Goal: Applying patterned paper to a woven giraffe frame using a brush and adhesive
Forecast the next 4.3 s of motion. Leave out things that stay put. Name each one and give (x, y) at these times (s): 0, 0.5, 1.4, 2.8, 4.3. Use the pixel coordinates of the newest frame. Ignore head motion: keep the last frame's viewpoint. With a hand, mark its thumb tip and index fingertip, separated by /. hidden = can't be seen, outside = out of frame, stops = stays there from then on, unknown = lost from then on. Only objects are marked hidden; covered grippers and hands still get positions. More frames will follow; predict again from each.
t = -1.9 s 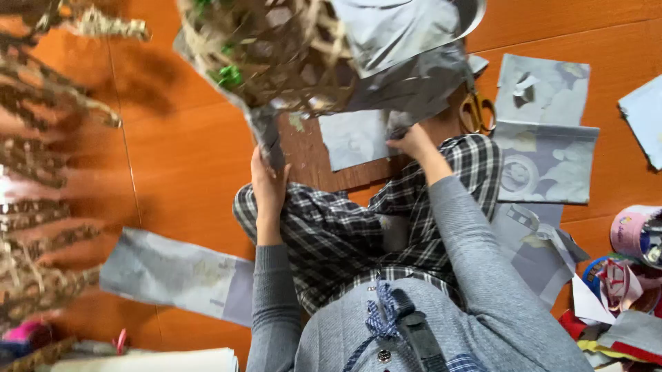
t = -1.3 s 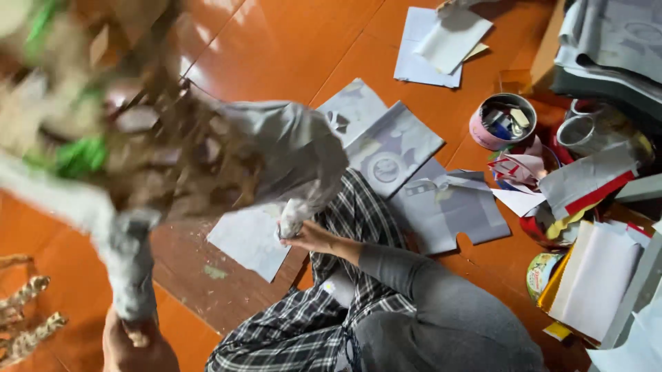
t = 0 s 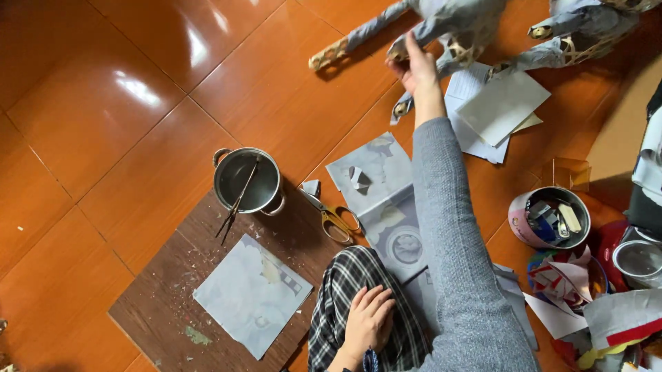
paper-covered woven giraffe frame: (460, 23) (459, 62) hidden hidden hidden
notched grey patterned paper piece: (510, 295) (510, 295) (486, 293) (484, 280) (231, 298)
wooden stick glue brush: (239, 198) (239, 198) (239, 198) hidden (277, 184)
left hand: (391, 311)/(395, 303) (386, 310)/(391, 300) (300, 352)/(304, 344) outside (221, 339)/(203, 335)
right hand: (408, 31)/(400, 46) (412, 94)/(422, 82) (440, 317)/(449, 320) (447, 306)/(449, 309) (280, 197)/(282, 192)

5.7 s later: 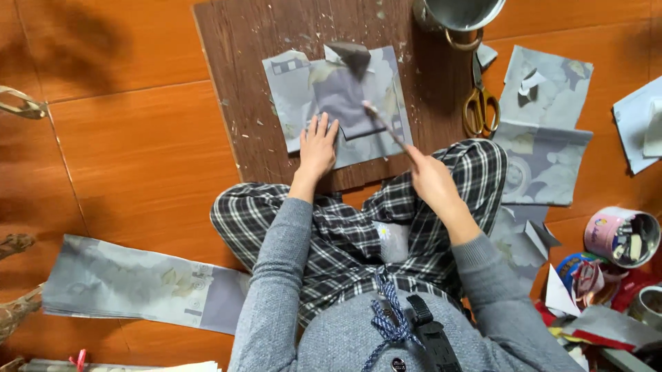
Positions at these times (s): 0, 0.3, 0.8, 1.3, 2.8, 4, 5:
wooden stick glue brush: (391, 130) (373, 160) (359, 79) (480, 4) (345, 164) (379, 65) (477, 13)
left hand: (332, 147)/(337, 123) (328, 150)/(341, 125) (329, 150)/(345, 131) (306, 127)/(299, 114) (297, 132)/(296, 133) (296, 136)/(293, 136) (284, 122)/(293, 126)
right hand: (410, 164)/(402, 147) (400, 197)/(390, 175) (383, 118)/(375, 99) (489, 30)/(483, 27) (369, 194)/(357, 174) (391, 101)/(384, 89) (495, 50)/(504, 43)

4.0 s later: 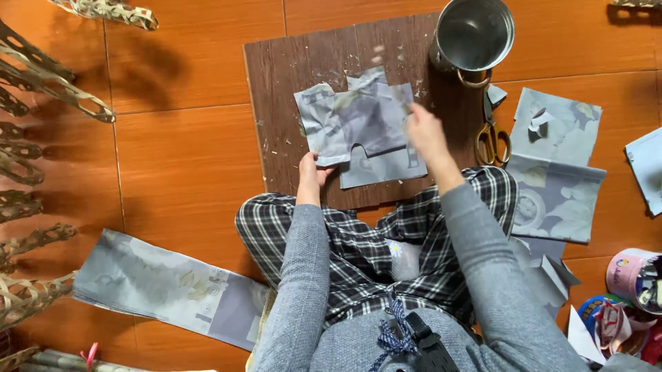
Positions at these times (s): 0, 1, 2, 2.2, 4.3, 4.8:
notched grey patterned paper piece: (352, 120) (352, 116) (348, 113) (351, 114) (359, 169) (371, 202)
wooden stick glue brush: (398, 88) (486, 50) (498, 55) stops
left hand: (319, 150)/(316, 152) (310, 136)/(318, 141) (323, 141)/(323, 146) (325, 147)/(324, 150) (52, 344)/(60, 313) outside
right hand: (408, 120)/(402, 110) (504, 81)/(513, 75) (366, 134)/(362, 120) (395, 107)/(392, 98) (414, 191)/(408, 150) unknown

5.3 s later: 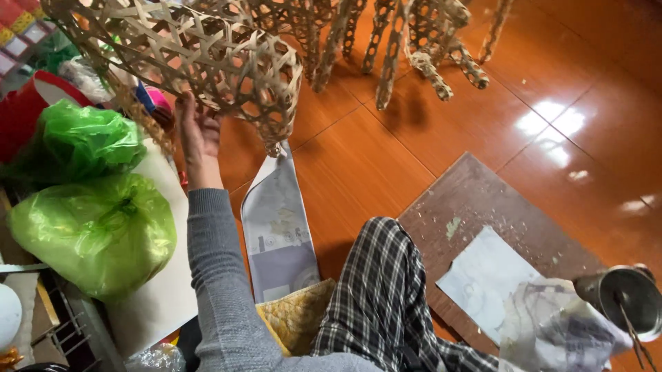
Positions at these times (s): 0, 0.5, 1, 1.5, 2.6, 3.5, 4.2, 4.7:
notched grey patterned paper piece: (559, 329) outside outside (572, 291) (543, 281) (549, 283) (524, 272) (542, 263)
bare woven giraffe frame: (212, 62) (439, 141) (499, 251) (483, 242) (473, 228) (480, 225) (473, 222) (499, 225)
left hand: (188, 92)/(190, 97) (425, 181)/(406, 153) (462, 271)/(467, 260) (455, 268)/(462, 252) (493, 231)/(502, 227) (516, 235)/(511, 235) (519, 233)/(512, 230) (532, 242)/(509, 228)
right hand: outside/(625, 341) outside outside (522, 292)/(519, 306) (523, 310)/(533, 268) (642, 311)/(645, 306) (529, 291)/(548, 272) (536, 283)/(555, 257)

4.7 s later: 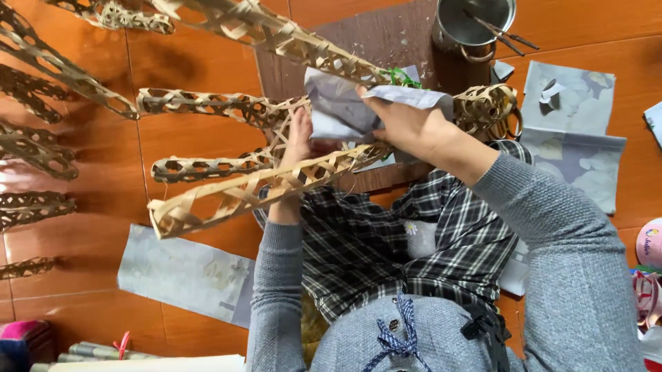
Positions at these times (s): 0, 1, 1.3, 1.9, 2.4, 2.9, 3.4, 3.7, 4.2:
notched grey patterned paper piece: (357, 109) (364, 116) (366, 118) (374, 109) (383, 105) (384, 83) (385, 50) (383, 47) (380, 49)
bare woven giraffe frame: (292, 129) (293, 126) (306, 119) (297, 124) (297, 125) (294, 108) (293, 106) (298, 106) (301, 106)
left hand: (325, 111)/(316, 104) (332, 110)/(317, 79) (361, 74)/(375, 60) (356, 96)/(355, 96) (363, 104)/(364, 96) (351, 63)/(359, 79) (373, 58)/(367, 43) (374, 81)/(364, 53) (369, 108)/(369, 88)
right hand: (369, 132)/(360, 91) (365, 138)/(375, 106) (364, 141)/(376, 108) (370, 137)/(377, 103) (367, 105)/(381, 98) (394, 84)/(389, 53) (397, 41)/outside (397, 39)/outside (397, 35)/outside

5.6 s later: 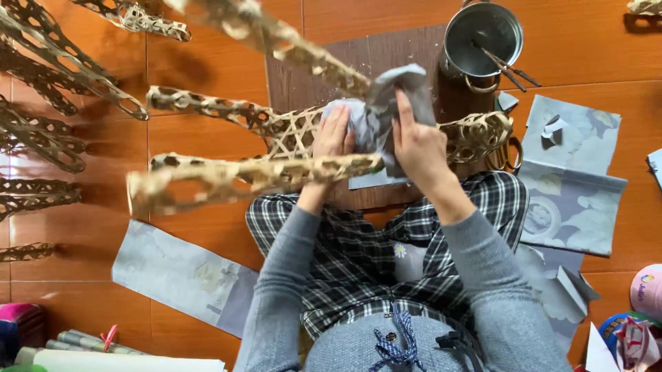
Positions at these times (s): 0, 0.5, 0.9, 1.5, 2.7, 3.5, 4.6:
notched grey patterned paper piece: (378, 116) (381, 137) (393, 146) (396, 141) (386, 164) (389, 171) (332, 193)
bare woven giraffe frame: (300, 136) (298, 139) (301, 142) (295, 142) (309, 144) (324, 154) (327, 261)
left hand: (352, 132)/(348, 109) (364, 130)/(372, 118) (363, 134)/(364, 117) (392, 139)/(394, 87) (397, 136)/(388, 106) (401, 129)/(391, 128) (248, 205)/(267, 137)
right hand: (392, 123)/(395, 93) (394, 140)/(405, 107) (413, 116)/(422, 121) (433, 110)/(432, 120) (389, 151)/(395, 111) (376, 159)/(389, 117) (384, 229)/(396, 195)

